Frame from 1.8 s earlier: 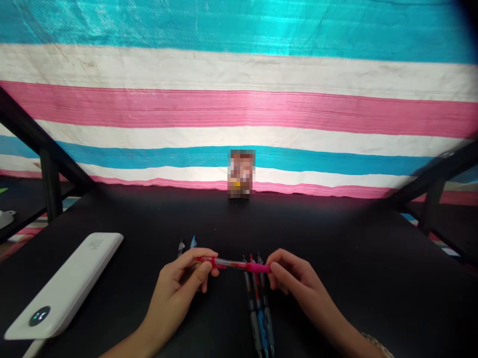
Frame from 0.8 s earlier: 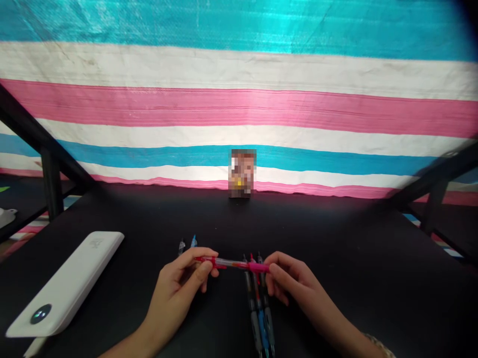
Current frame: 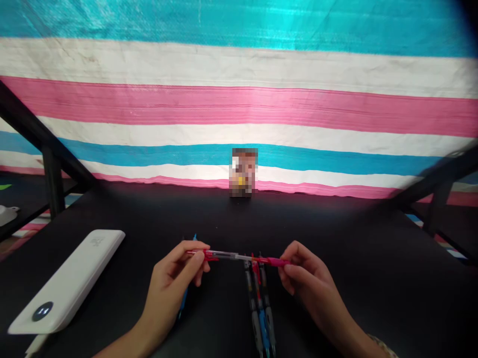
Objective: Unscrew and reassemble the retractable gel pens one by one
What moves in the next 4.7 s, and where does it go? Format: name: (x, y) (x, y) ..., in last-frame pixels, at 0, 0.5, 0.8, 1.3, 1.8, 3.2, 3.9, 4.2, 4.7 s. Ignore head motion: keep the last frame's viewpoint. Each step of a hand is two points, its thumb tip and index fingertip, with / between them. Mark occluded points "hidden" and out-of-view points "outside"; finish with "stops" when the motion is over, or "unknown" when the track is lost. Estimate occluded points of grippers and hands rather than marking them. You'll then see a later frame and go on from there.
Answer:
pink gel pen: (238, 257) (235, 255) (235, 255) (238, 258) (239, 268) (239, 267) (239, 269) (237, 268) (225, 269)
left hand: (202, 251)/(208, 250) (199, 251)/(205, 250) (199, 250)/(205, 251) (204, 252)/(210, 253) (215, 265)/(221, 265) (214, 258)/(218, 260) (214, 260)/(220, 260) (214, 261)/(218, 258) (211, 249)/(209, 235)
right hand: (281, 265)/(286, 269) (289, 263)/(294, 265) (288, 263)/(293, 265) (283, 264)/(288, 270) (273, 267)/(272, 283) (271, 271)/(269, 284) (269, 272)/(276, 297) (267, 271)/(275, 299) (264, 282)/(257, 301)

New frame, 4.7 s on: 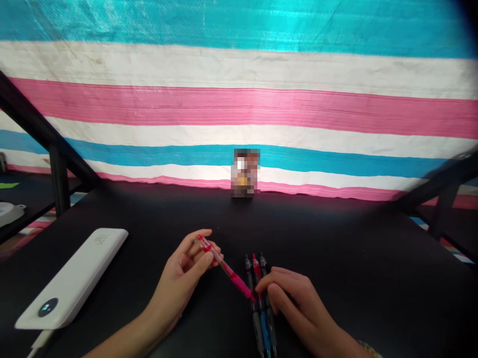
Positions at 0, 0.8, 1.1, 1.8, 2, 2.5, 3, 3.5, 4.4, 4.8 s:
pink gel pen: (227, 270) (218, 290) (219, 291) (195, 256) (193, 258) (190, 287) (199, 267) stops
black gel pen with gray grip: (254, 304) (254, 304) (254, 304) (254, 304) (254, 304) (254, 304) (254, 307) (243, 316) (230, 291) (242, 267)
left hand: (213, 249)/(211, 235) (217, 256)/(216, 240) (218, 257)/(216, 243) (197, 229)/(193, 216) (199, 231)/(195, 217) (203, 252)/(206, 241) (246, 316)/(263, 317) (243, 308)/(247, 315) (235, 293)/(234, 300) (221, 271)/(228, 262)
right hand: (266, 283)/(259, 302) (267, 285)/(259, 300) (268, 285)/(259, 300) (267, 288)/(261, 304) (267, 287)/(261, 301) (268, 287)/(261, 300) (286, 268)/(275, 280) (277, 272)/(270, 285) (256, 288)/(257, 296) (271, 267)/(272, 283)

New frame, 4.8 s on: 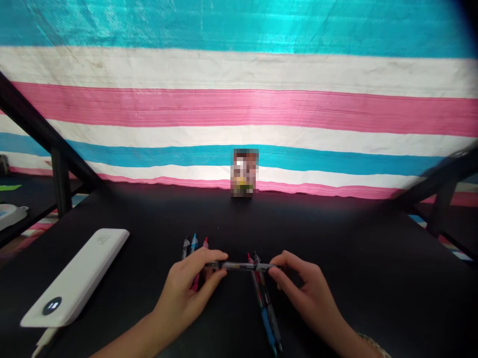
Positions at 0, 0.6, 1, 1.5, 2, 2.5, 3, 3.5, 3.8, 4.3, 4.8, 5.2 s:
black gel pen with gray grip: (242, 266) (242, 267) (242, 265) (242, 265) (241, 264) (241, 264) (240, 253) (240, 255) (241, 266) (239, 263) stops
left hand: (221, 269)/(228, 260) (220, 266)/(225, 264) (219, 264)/(224, 260) (217, 261)/(222, 259) (218, 261)/(223, 258) (215, 255)/(217, 262) (203, 244)/(207, 252) (206, 247)/(209, 256) (218, 258)/(221, 263) (217, 258)/(220, 261) stops
right hand: (270, 265)/(272, 281) (271, 263)/(277, 290) (268, 266)/(273, 281) (267, 261)/(274, 285) (266, 268)/(270, 278) (271, 271)/(278, 274) (291, 259)/(296, 264) (287, 260)/(292, 265) (269, 273)/(272, 274) (266, 272)/(263, 265) (267, 272)/(266, 266) (266, 271)/(267, 273)

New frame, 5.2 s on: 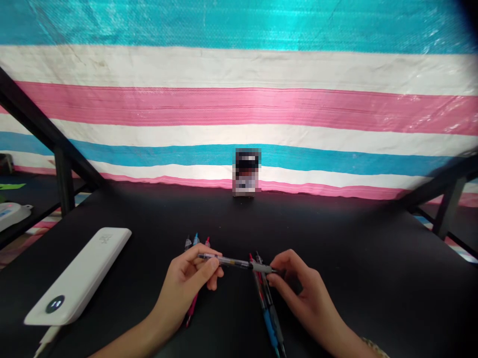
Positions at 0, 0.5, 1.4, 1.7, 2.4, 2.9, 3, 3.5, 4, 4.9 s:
black gel pen with gray grip: (240, 264) (240, 267) (236, 274) (222, 282) (218, 289) (215, 282) (215, 281) (211, 275) (201, 287) (205, 286)
red gel pen with blue grip: (265, 304) (265, 304) (265, 304) (265, 304) (265, 304) (265, 304) (265, 304) (265, 304) (265, 304) (250, 316)
left hand: (219, 255)/(221, 260) (220, 256)/(222, 259) (222, 259)/(226, 252) (218, 251)/(213, 225) (220, 255)/(219, 238) (217, 249)/(215, 233) (216, 248)/(216, 233) (215, 242)/(213, 229) (213, 258)/(216, 241) (249, 304)/(256, 308)
right hand: (269, 272)/(269, 274) (268, 275)/(274, 297) (265, 275)/(256, 309) (273, 260)/(258, 282) (271, 261)/(259, 280) (270, 263)/(259, 282) (269, 264)/(259, 282) (268, 267)/(260, 283) (266, 267)/(260, 281) (274, 260)/(268, 271)

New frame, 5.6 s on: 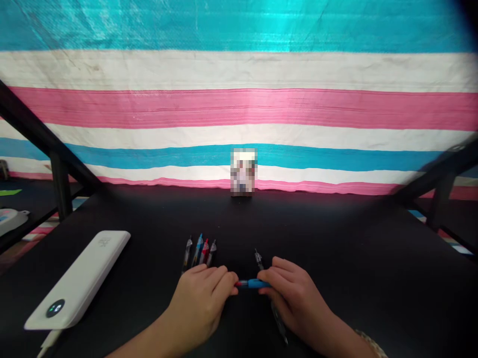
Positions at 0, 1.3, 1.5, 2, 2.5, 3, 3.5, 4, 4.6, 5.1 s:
red gel pen with blue grip: (234, 284) (241, 261) (241, 261) (241, 262) (241, 263) (241, 260) (242, 255) (244, 251) (241, 265) (240, 262)
left hand: (234, 282)/(237, 284) (219, 261)/(226, 258) (220, 261)/(227, 258) (221, 263)/(228, 259) (220, 264)/(226, 260) (218, 261)/(225, 257) (214, 254)/(219, 253) (208, 250)/(213, 251) (219, 259)/(225, 260) (220, 259)/(225, 259)
right hand: (260, 282)/(256, 290) (270, 262)/(268, 277) (274, 254)/(278, 285) (269, 260)/(273, 276) (271, 255)/(272, 280) (269, 258)/(270, 272) (277, 258)/(280, 263) (291, 254)/(295, 257) (271, 269)/(270, 270) (269, 271)/(267, 258)

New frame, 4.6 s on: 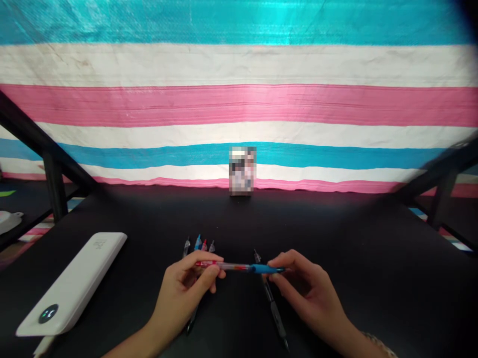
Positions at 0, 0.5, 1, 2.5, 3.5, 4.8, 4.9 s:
red gel pen with blue grip: (240, 267) (238, 264) (238, 265) (237, 273) (218, 279) (216, 276) (216, 276)
left hand: (217, 261)/(223, 262) (218, 261)/(224, 262) (218, 259)/(223, 261) (216, 268)/(223, 267) (213, 248)/(207, 228) (216, 245)/(212, 228) (215, 244)/(212, 228)
right hand: (271, 272)/(269, 272) (269, 273)/(267, 260) (271, 271)/(267, 260) (269, 274)/(282, 304) (271, 270)/(261, 282) stops

